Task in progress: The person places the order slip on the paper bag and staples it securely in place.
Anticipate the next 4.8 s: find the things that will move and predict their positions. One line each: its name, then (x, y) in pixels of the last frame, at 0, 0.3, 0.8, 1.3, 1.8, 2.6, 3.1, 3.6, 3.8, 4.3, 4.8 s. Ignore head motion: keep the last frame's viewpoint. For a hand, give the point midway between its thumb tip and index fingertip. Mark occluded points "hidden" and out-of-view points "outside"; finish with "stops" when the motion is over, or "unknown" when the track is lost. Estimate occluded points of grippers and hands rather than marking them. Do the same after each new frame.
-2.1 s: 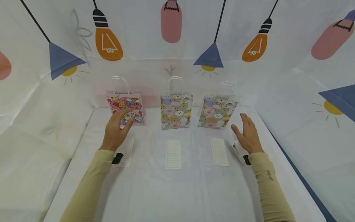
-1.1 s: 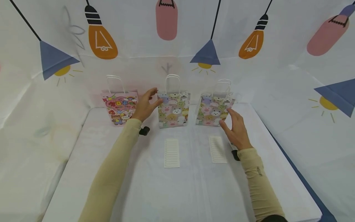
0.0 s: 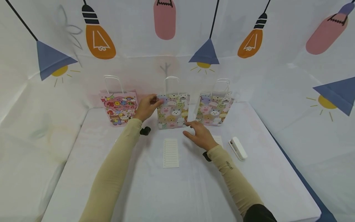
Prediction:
pastel animal-print paper bag: (173, 111) (172, 112) (172, 113) (172, 113) (171, 113) (171, 114) (172, 115) (172, 118) stops
white order slip: (171, 153) (171, 153) (171, 153) (171, 153) (171, 153) (172, 146) (171, 132) (170, 120) (170, 118) stops
right hand: (185, 129) (179, 134) (175, 142) (175, 144) (175, 144) (175, 135) (176, 124) (176, 113) (175, 109) (176, 106) (178, 99)

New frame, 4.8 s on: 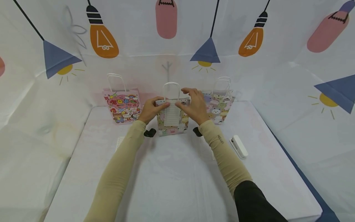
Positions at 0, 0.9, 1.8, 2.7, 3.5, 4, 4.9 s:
right hand: (179, 97) (178, 102) (200, 101) (235, 132) (236, 143) (239, 144) (240, 140)

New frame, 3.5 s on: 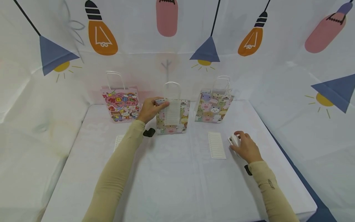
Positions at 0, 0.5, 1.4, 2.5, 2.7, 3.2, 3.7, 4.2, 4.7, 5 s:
white stapler: (236, 143) (236, 143) (235, 140) (233, 131) (232, 128) (231, 123) (229, 115) (220, 105) (210, 97) (206, 90)
right hand: (235, 142) (238, 143) (239, 139) (236, 131) (234, 129) (231, 122) (229, 113) (220, 103) (208, 96) (204, 90)

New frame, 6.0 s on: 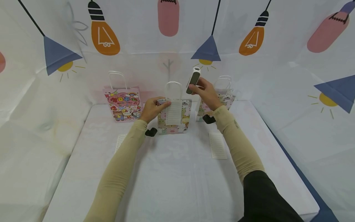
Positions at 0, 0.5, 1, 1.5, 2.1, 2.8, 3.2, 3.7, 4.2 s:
white stapler: (194, 81) (183, 80) (179, 83) (178, 87) (177, 91) stops
right hand: (192, 83) (182, 83) (179, 86) (178, 89) (176, 95) stops

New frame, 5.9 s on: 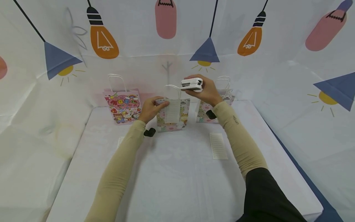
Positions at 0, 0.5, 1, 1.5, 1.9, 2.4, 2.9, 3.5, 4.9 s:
white stapler: (192, 84) (202, 92) (214, 108) (228, 123) (233, 129) (237, 132) (236, 139) (236, 142) hidden
left hand: (167, 101) (168, 101) (166, 101) (166, 101) (167, 102) (167, 102) (167, 102) (167, 103) (157, 102)
right hand: (188, 84) (198, 91) (211, 107) (226, 122) (231, 128) (236, 134) (238, 141) (236, 146) (225, 128)

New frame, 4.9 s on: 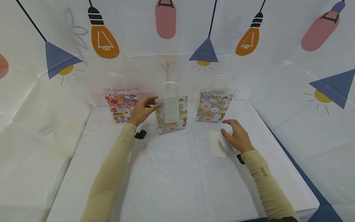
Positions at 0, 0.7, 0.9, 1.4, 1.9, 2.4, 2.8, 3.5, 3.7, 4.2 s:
white order slip: (129, 156) (129, 156) (129, 156) (129, 156) (129, 156) (129, 156) (129, 156) (129, 156) (129, 156) (128, 145)
left hand: (158, 101) (141, 108) (131, 103) (103, 87) (106, 92) (108, 94) stops
right hand: (224, 127) (214, 120) (211, 121) (197, 118) (171, 116) (144, 124) (135, 126) (128, 137) (129, 140) (130, 140)

